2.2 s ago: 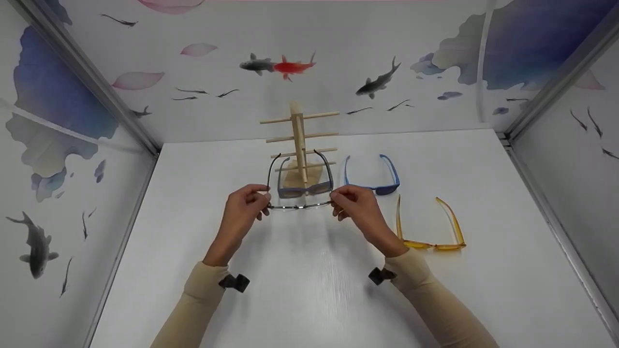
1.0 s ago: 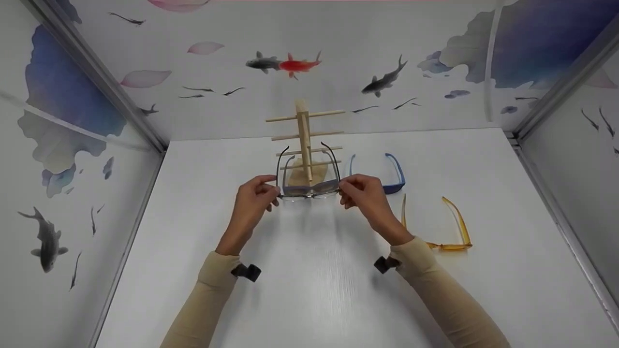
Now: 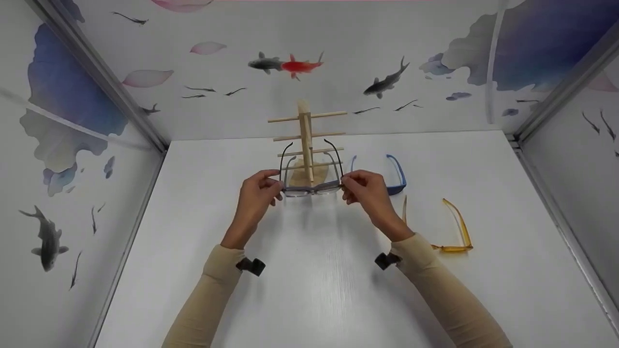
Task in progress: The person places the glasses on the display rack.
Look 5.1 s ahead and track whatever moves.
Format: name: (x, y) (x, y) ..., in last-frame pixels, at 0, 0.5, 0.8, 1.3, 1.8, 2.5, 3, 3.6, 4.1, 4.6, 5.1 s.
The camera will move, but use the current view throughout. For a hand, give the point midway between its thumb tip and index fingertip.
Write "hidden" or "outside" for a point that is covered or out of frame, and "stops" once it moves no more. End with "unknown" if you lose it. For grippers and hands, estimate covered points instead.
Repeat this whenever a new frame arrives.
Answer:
black-framed clear glasses: (312, 190) (312, 187) (311, 186) (311, 182) (312, 178) stops
left hand: (287, 179) (286, 176) (286, 175) (287, 170) (288, 168) (289, 166) (288, 167) (289, 167) (283, 168) (281, 177) (288, 192)
right hand: (345, 181) (344, 179) (343, 176) (344, 172) (343, 168) (343, 165) (343, 164) (343, 164) (350, 165) (359, 172) (376, 176)

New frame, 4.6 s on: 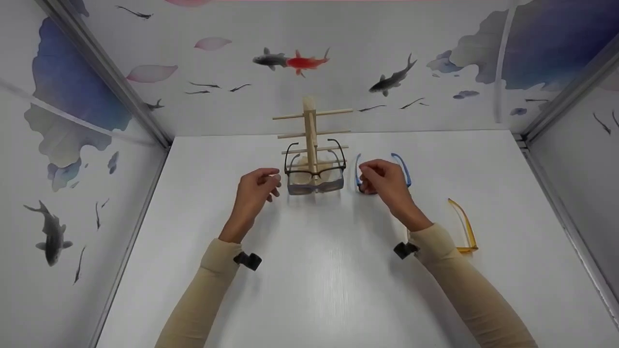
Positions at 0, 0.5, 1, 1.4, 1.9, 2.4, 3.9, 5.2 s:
left hand: (285, 175) (292, 190) (304, 199) (314, 203) (325, 208) (332, 210) (354, 215) (379, 228)
right hand: (364, 170) (381, 175) (393, 184) (405, 190) (419, 194) (432, 194) (469, 202) (474, 221)

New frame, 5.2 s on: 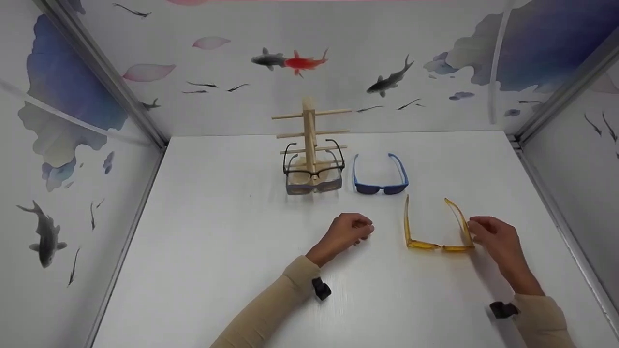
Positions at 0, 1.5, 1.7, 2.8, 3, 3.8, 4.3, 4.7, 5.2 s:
yellow glasses: (440, 246) (440, 246) (440, 246) (440, 247) (440, 247) (439, 246) (437, 245) (433, 244) (428, 241)
left hand: (377, 227) (400, 232) (403, 234) (414, 238) (414, 237) (413, 234) (411, 231) (407, 229) (400, 226)
right hand: (471, 221) (466, 229) (467, 231) (467, 237) (468, 237) (468, 236) (466, 234) (463, 234) (458, 231)

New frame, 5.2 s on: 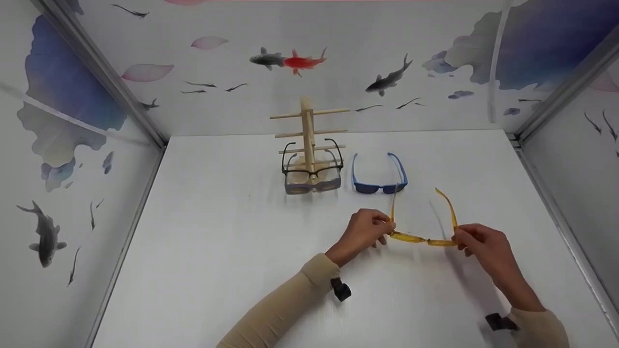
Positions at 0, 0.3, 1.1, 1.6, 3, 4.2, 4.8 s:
yellow glasses: (427, 241) (421, 238) (410, 236) (405, 232) (391, 225) (373, 216) (364, 212)
left hand: (399, 225) (393, 223) (383, 221) (377, 219) (362, 211) (343, 202) (334, 198)
right hand: (457, 230) (451, 228) (442, 225) (437, 220) (422, 213) (407, 203) (398, 198)

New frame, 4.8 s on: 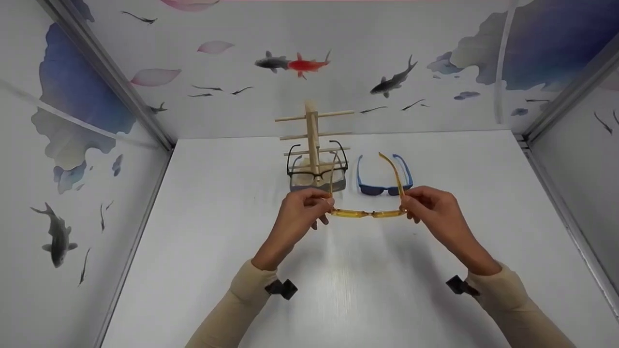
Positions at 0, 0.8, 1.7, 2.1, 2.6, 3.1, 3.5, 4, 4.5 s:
yellow glasses: (368, 214) (352, 208) (336, 200) (334, 196) (331, 192) (327, 186) (325, 181) (324, 174) (322, 170)
left hand: (338, 200) (321, 196) (306, 190) (304, 187) (302, 182) (299, 177) (297, 172) (296, 168) (295, 165)
right hand: (403, 200) (387, 193) (372, 184) (369, 181) (367, 177) (364, 171) (361, 166) (359, 161) (356, 157)

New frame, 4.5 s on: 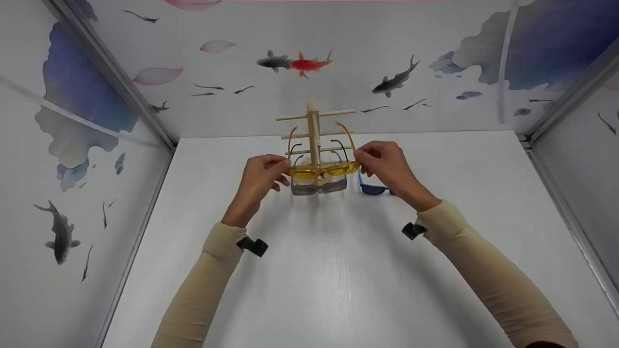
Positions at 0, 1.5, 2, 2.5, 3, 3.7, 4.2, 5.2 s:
left hand: (296, 164) (293, 154) (293, 154) (288, 156) (288, 168) (301, 182) (315, 189) (342, 199)
right hand: (357, 156) (352, 147) (351, 147) (357, 148) (362, 156) (373, 166) (387, 175) (407, 186)

